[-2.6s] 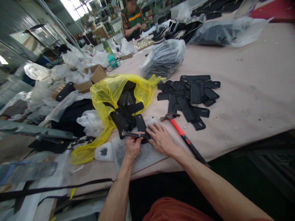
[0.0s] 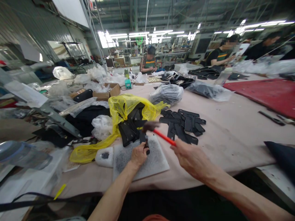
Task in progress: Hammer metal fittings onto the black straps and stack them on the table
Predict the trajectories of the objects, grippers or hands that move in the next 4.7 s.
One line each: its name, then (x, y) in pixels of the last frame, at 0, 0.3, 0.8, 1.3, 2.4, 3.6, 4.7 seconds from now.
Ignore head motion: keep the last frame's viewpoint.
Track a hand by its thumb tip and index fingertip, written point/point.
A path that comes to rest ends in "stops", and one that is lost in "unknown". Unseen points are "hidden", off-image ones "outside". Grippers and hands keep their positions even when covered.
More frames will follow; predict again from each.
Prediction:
claw hammer with red and black handle: (172, 142) (199, 119) (170, 146) (183, 156) (182, 160) stops
metal punch tool: (147, 144) (147, 144) (147, 145) (148, 145) (136, 142) (135, 143) (132, 143)
black strap: (143, 139) (143, 139) (143, 139) (143, 139) (144, 142) (175, 126) (177, 125)
left hand: (147, 148)/(147, 147) (146, 148)/(147, 147) (147, 148)/(147, 147) (147, 148)/(148, 147) (143, 145)/(144, 144) (139, 146)/(140, 146) (137, 147)/(137, 147)
right hand: (178, 140)/(181, 145) (183, 134)/(184, 139) (176, 141)/(182, 146) (183, 158)/(185, 164) (151, 152)/(149, 145) (172, 118)/(171, 115) (145, 120)/(145, 122)

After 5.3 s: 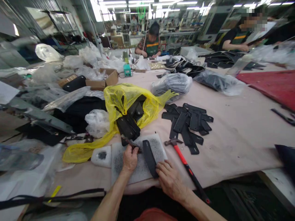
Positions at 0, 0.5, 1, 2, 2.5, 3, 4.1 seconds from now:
metal punch tool: (131, 144) (131, 143) (136, 136) (140, 137) (138, 136) (142, 137) (139, 136)
left hand: (136, 147)/(137, 147) (136, 147)/(137, 146) (141, 139)/(143, 137) (144, 140)/(146, 139) stops
right hand: (160, 174)/(154, 171) (146, 180)/(146, 155) (142, 174)/(145, 151) (143, 170)/(145, 150) stops

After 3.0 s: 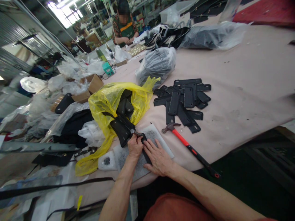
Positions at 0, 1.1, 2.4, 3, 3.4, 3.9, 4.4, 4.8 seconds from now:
claw hammer with red and black handle: (187, 144) (187, 144) (185, 144) (169, 112) (149, 117) (149, 125) (184, 137) (183, 141)
right hand: (144, 165)/(143, 146) (144, 165)/(142, 146) (185, 146)/(188, 146) (164, 127)/(168, 131) (150, 133)/(158, 136) (152, 129)/(157, 132) (183, 136)/(186, 140) (147, 169)/(143, 149)

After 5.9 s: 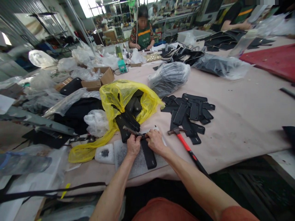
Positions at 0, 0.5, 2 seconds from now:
black strap: (148, 152) (148, 152) (146, 140)
right hand: (147, 139)/(146, 138) (165, 153)/(165, 154) (149, 154)/(150, 142)

